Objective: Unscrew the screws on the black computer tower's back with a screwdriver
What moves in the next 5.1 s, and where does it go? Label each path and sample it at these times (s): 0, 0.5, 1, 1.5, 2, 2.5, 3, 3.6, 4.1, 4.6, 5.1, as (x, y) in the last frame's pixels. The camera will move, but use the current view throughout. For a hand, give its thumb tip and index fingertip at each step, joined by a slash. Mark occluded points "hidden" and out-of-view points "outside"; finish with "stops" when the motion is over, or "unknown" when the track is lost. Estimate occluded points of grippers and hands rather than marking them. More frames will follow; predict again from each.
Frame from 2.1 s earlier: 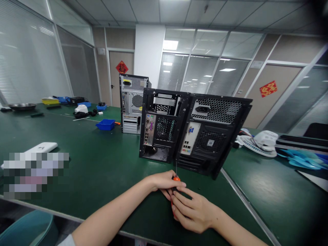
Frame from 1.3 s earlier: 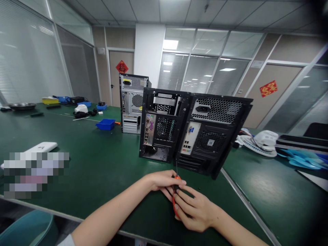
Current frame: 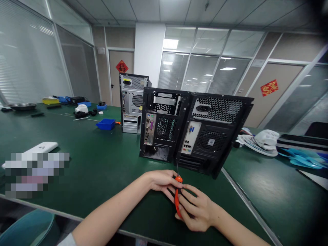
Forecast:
left hand: (187, 190)/(182, 182) (189, 189)/(182, 183) (191, 190)/(182, 185) (191, 189)/(181, 182) (192, 189)/(179, 179) (192, 190)/(179, 179) (191, 188)/(178, 180) (192, 185)/(179, 181) (192, 182)/(179, 182) (191, 179)/(180, 181) (186, 176)/(183, 182)
right hand: (177, 212)/(180, 210) (177, 211)/(182, 208) (177, 218)/(176, 209) (179, 214)/(172, 212) (175, 212)/(168, 210) (178, 216)/(166, 210) (178, 217)/(168, 209) (180, 215)/(171, 210) (178, 213)/(173, 209) (177, 210)/(177, 211) (176, 208)/(182, 215)

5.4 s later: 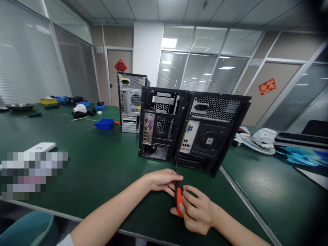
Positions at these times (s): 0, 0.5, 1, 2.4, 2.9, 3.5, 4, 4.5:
left hand: (183, 177)/(181, 181) (184, 182)/(183, 182) (187, 184)/(183, 181) (189, 182)/(183, 183) (191, 182)/(182, 184) (191, 184)/(180, 181) (182, 186)/(179, 181) (181, 186)/(178, 180)
right hand: (175, 206)/(183, 215) (175, 205)/(185, 213) (176, 206)/(184, 210) (176, 211)/(176, 207) (178, 212)/(174, 209) (176, 216)/(169, 212) (175, 217)/(167, 212) (176, 220)/(164, 212)

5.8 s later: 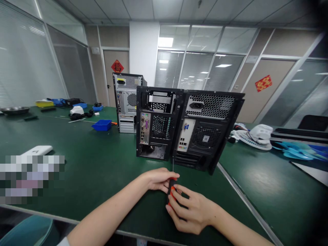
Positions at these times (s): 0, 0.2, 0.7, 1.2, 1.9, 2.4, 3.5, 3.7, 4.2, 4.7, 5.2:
left hand: (184, 176)/(178, 182) (181, 178)/(179, 182) (178, 179)/(179, 184) (178, 179)/(180, 183) (180, 181)/(182, 184) (183, 181)/(182, 183) (186, 179)/(176, 183) (187, 179)/(175, 183) (188, 183)/(173, 185) stops
right hand: (174, 214)/(168, 211) (174, 214)/(170, 212) (173, 210)/(173, 213) (174, 207)/(175, 213) (175, 205)/(179, 214) (173, 207)/(176, 208) (180, 220)/(167, 209) (177, 217)/(165, 210) (173, 214)/(163, 210) (173, 213)/(163, 208) (172, 214)/(165, 207)

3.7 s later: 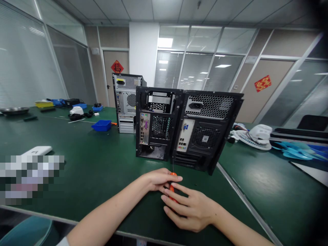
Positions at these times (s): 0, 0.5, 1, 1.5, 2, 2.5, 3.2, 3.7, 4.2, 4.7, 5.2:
orange and black screwdriver: (173, 186) (172, 186) (171, 187) (172, 186) (172, 186) (173, 186) (176, 186) (179, 186) stops
left hand: (186, 179)/(175, 184) (187, 183)/(173, 185) (188, 184)/(173, 184) (188, 184)/(172, 184) (186, 179)/(174, 185) (185, 180)/(178, 186) (183, 180)/(181, 185) stops
right hand: (176, 218)/(164, 211) (172, 214)/(162, 210) (172, 213)/(162, 209) (172, 214)/(165, 208) (174, 211)/(167, 208) (175, 210)/(171, 211) (175, 203)/(179, 210) (176, 201)/(183, 212) (178, 201)/(186, 213) (177, 201)/(184, 209) (172, 205)/(180, 205)

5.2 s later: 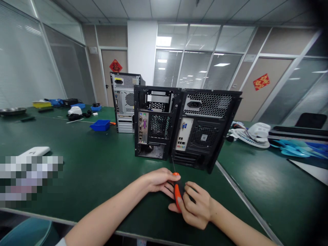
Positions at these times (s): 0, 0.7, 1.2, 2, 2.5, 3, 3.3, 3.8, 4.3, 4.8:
orange and black screwdriver: (177, 185) (177, 186) (177, 186) (178, 187) (178, 187) (178, 186) (178, 186) (179, 188) (187, 185) (212, 171)
left hand: (185, 176)/(179, 183) (185, 177)/(178, 183) (186, 178)/(179, 184) (187, 178)/(178, 184) (188, 178)/(179, 185) (188, 178)/(180, 186) (187, 177)/(180, 186) (189, 179)/(181, 187) (188, 171)/(183, 179) (193, 181)/(192, 181)
right hand: (171, 204)/(178, 204) (171, 203)/(175, 199) (171, 204)/(176, 199) (171, 201)/(176, 196) (172, 200)/(177, 197) (171, 201)/(178, 197) (173, 201)/(178, 198) (172, 202)/(180, 200) (178, 199)/(184, 196) (215, 177)/(218, 171)

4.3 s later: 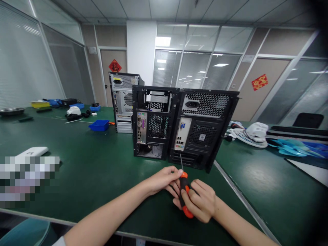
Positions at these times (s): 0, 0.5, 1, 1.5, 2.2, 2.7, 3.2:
orange and black screwdriver: (184, 184) (209, 170) (238, 167) (219, 169) (231, 171) (233, 173) (232, 173)
left hand: (185, 170)/(181, 178) (190, 180)/(189, 180) (189, 193)/(190, 188) (197, 189)/(194, 182) (193, 164)/(197, 166) (178, 146)/(180, 147) (182, 147)/(183, 149)
right hand: (176, 198)/(181, 195) (211, 175)/(214, 170) (242, 173)/(262, 171) (230, 173)/(235, 170) (243, 176)/(250, 173) (242, 179)/(261, 177) (239, 181)/(259, 181)

